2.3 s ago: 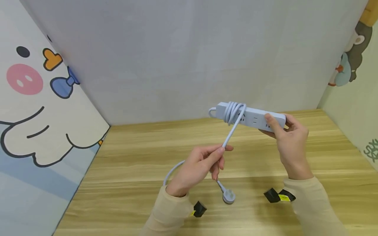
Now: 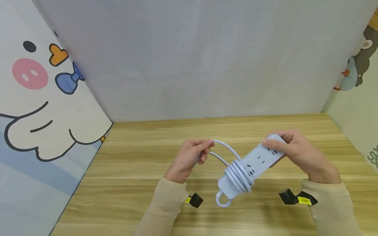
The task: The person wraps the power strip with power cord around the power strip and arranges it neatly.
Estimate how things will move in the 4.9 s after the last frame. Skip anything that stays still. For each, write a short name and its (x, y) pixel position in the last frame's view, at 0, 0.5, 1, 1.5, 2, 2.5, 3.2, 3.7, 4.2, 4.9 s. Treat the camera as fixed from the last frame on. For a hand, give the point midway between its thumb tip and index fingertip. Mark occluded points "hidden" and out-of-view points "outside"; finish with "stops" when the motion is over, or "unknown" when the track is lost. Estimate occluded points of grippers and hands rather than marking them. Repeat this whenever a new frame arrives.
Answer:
white power strip with cord: (252, 166) (245, 156) (244, 140) (253, 127) (264, 118) (260, 121) (253, 144) (258, 151) (271, 162) (280, 178)
left hand: (211, 143) (214, 140) (217, 141) (227, 145) (243, 165) (236, 163) (215, 166) (210, 171) (208, 177) (205, 172)
right hand: (256, 144) (247, 141) (249, 132) (261, 121) (276, 113) (274, 114) (265, 124) (266, 127) (274, 129) unknown

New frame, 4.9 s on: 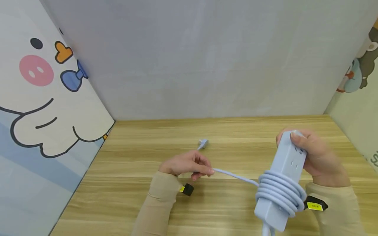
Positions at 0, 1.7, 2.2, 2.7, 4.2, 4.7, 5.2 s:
white power strip with cord: (283, 179) (266, 121) (278, 115) (288, 131) (257, 142) (265, 130) (262, 129)
left hand: (208, 171) (243, 169) (240, 173) (222, 168) (233, 153) (253, 175) (252, 174)

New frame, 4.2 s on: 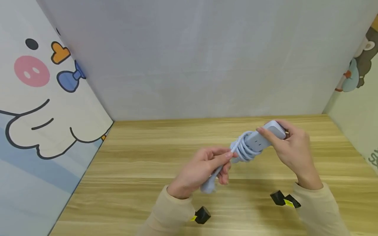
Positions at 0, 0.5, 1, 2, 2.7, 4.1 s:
white power strip with cord: (255, 142) (262, 130) (259, 129) (253, 135) (252, 139) hidden
left hand: (230, 154) (251, 175) (249, 175) (228, 161) (216, 149) unknown
right hand: (257, 129) (270, 117) (273, 116) (271, 119) (268, 121) unknown

